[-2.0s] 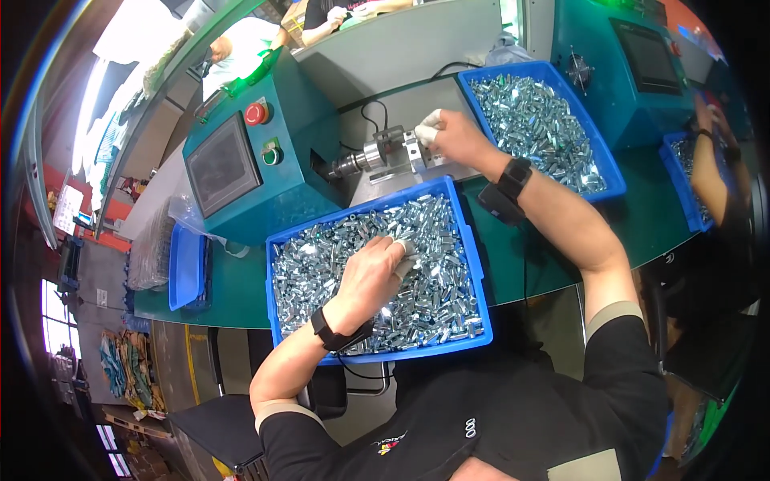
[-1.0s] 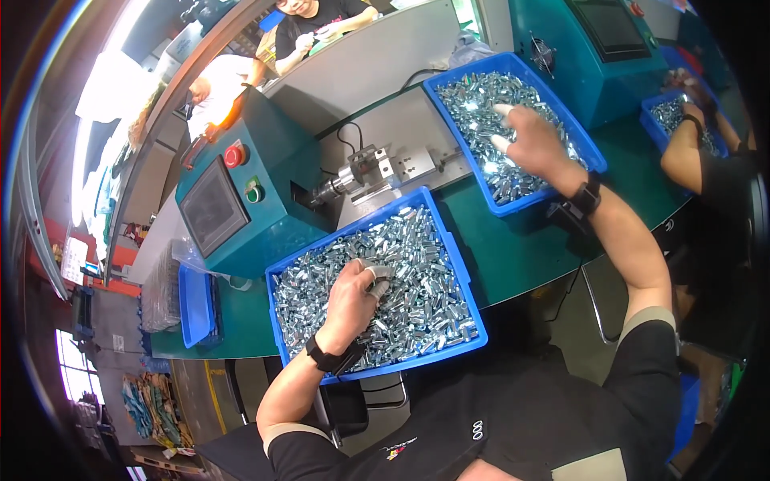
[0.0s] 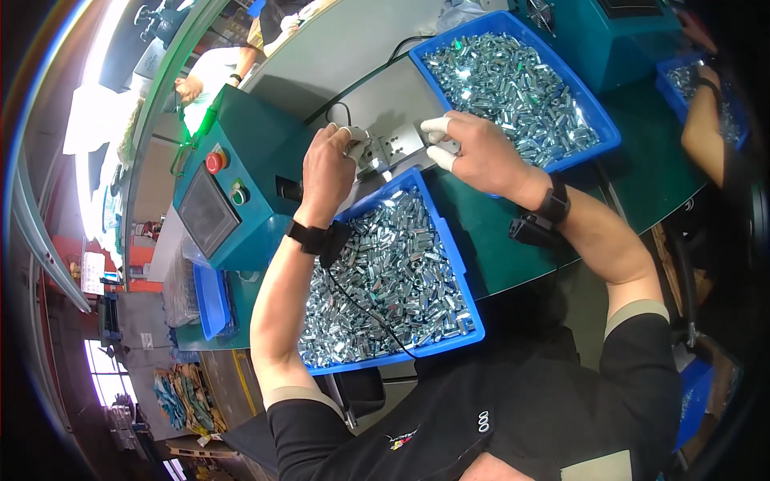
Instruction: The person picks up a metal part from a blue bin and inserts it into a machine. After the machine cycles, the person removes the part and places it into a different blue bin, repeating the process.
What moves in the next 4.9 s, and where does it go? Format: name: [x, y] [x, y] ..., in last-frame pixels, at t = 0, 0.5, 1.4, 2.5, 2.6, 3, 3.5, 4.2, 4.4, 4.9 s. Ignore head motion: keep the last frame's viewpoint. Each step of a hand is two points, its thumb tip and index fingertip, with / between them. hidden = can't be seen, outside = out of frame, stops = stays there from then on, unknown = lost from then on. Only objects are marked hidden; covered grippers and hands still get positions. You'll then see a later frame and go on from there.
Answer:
sliding metal fixture block: [378, 154] [378, 154] [376, 154] [356, 161] [354, 159] [354, 160] [379, 152] stops
small silver metal sleeve: hidden hidden hidden hidden hidden hidden hidden [364, 210] [359, 151] [359, 141]
left hand: [351, 151]/[355, 140] [362, 145]/[358, 137] [349, 165]/[359, 146] [368, 280]/[370, 263] [371, 279]/[373, 261] [387, 268]/[389, 252] [385, 261]/[389, 243] [381, 232]/[378, 220] [368, 161]/[363, 151] [365, 143]/[361, 135]
right hand: [433, 150]/[427, 131] [435, 150]/[429, 133] [391, 156]/[381, 140] [372, 160]/[363, 152] [371, 158]/[362, 151] [370, 158]/[362, 152] [367, 134]/[380, 120] [470, 100]/[472, 85] [452, 126]/[449, 109] [445, 138]/[443, 125]

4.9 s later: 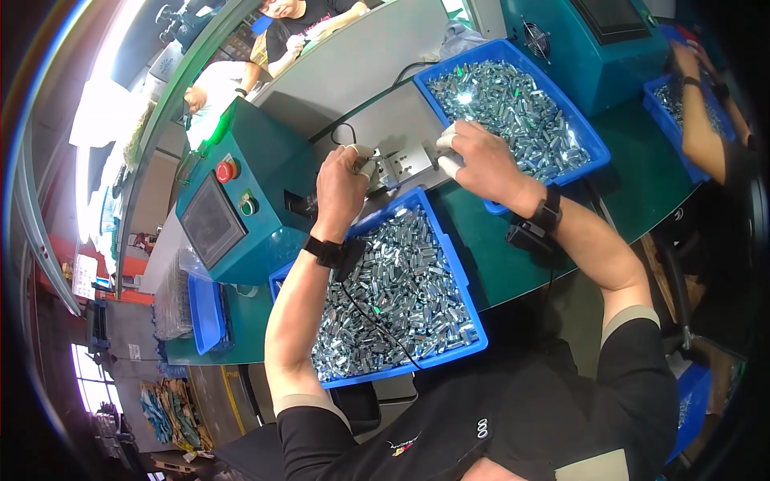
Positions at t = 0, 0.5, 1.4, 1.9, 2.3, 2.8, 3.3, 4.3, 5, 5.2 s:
sliding metal fixture block: [385, 172] [385, 172] [373, 170] [362, 178] [363, 177] [362, 180] [363, 178] hidden [387, 172] [387, 172]
left hand: [370, 164]/[366, 156] [360, 170]/[365, 158] [365, 261]/[366, 244] [372, 289]/[371, 273] [379, 286]/[378, 271] [378, 289]/[376, 273] [387, 280]/[386, 264] [413, 261]/[409, 254] [374, 175]/[373, 168] [371, 163]/[371, 153]
right hand: [446, 160]/[445, 147] [445, 160]/[443, 147] [390, 178]/[379, 169] [381, 178]/[368, 172] [381, 180]/[368, 174] [381, 187]/[366, 177] [381, 181]/[371, 170] [378, 154]/[381, 134] [438, 146]/[440, 128] [421, 167]/[421, 149]

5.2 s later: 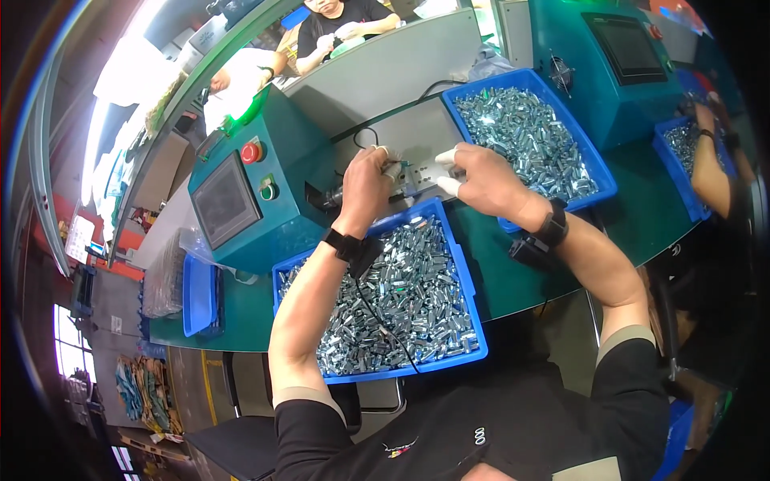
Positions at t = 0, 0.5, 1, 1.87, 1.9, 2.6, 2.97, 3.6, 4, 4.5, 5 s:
sliding metal fixture block: [407, 179] [407, 179] [406, 179] [385, 179] [386, 179] [383, 183] [385, 183] [405, 173] stops
small silver metal sleeve: hidden hidden hidden hidden hidden hidden hidden hidden hidden [391, 310] [366, 223]
left hand: [392, 168]/[394, 159] [383, 174]/[391, 166] [385, 177]/[395, 168] [365, 294]/[365, 278] [365, 295]/[365, 280] [377, 303]/[377, 288] [399, 307]/[398, 290] [404, 306]/[399, 298] [408, 311]/[404, 304] [405, 314]/[403, 306] [383, 225]/[382, 216]
right hand: [442, 179]/[444, 162] [433, 184]/[432, 169] [422, 187]/[422, 171] [403, 169]/[391, 175] [402, 169]/[391, 175] [398, 179]/[390, 178] [402, 174]/[395, 175] [402, 148]/[409, 149] [396, 162]/[408, 152] [433, 150]/[439, 141] [455, 175]/[453, 152]

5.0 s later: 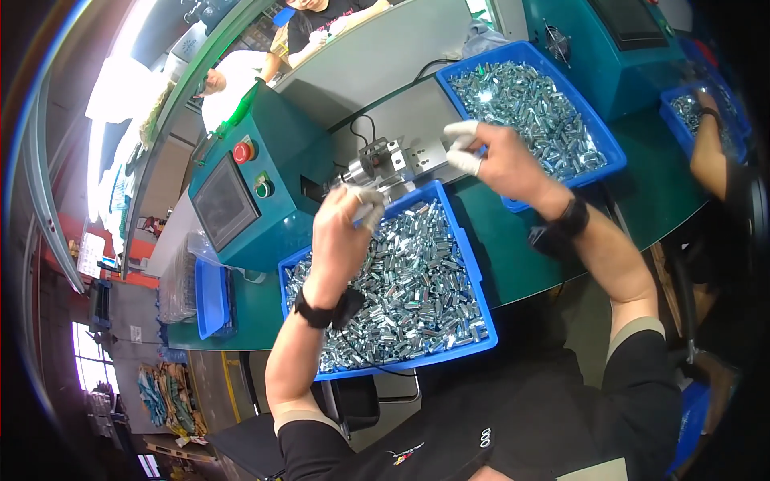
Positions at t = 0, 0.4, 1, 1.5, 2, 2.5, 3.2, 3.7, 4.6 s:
sliding metal fixture block: [399, 162] [399, 162] [399, 162] [399, 162] [399, 163] [397, 162] [385, 166] [378, 171] [389, 167]
small silver metal sleeve: [365, 212] [383, 153] [382, 154] [382, 153] hidden hidden hidden hidden hidden
left hand: [383, 213]/[381, 204] [376, 161]/[384, 148] [372, 160]/[381, 150] [374, 160]/[385, 148] [381, 164]/[389, 154] [386, 229]/[392, 209] [384, 332]/[378, 319] [384, 332]/[378, 321] [394, 333]/[382, 324]
right hand: [453, 156]/[451, 132] [450, 170]/[447, 149] [451, 171]/[448, 154] [451, 171]/[449, 154] [411, 168]/[406, 155] [412, 168]/[400, 156] [405, 165]/[394, 160] [402, 172]/[388, 164] [412, 153]/[405, 148]

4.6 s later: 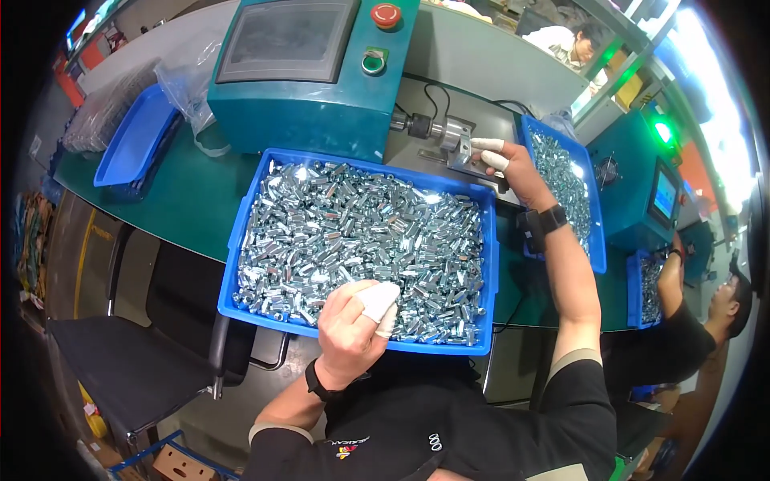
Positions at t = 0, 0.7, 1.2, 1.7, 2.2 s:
sliding metal fixture block: [462, 149] [474, 152] [483, 154] stops
left hand: [390, 305]/[393, 290] [384, 294]/[387, 282] [387, 293]/[392, 283] [392, 253]/[394, 242] [448, 181]/[456, 171]
right hand: [481, 153]/[470, 143] [473, 133]/[487, 120] [551, 173]/[564, 158] [511, 162]/[532, 132] [491, 179]/[496, 158]

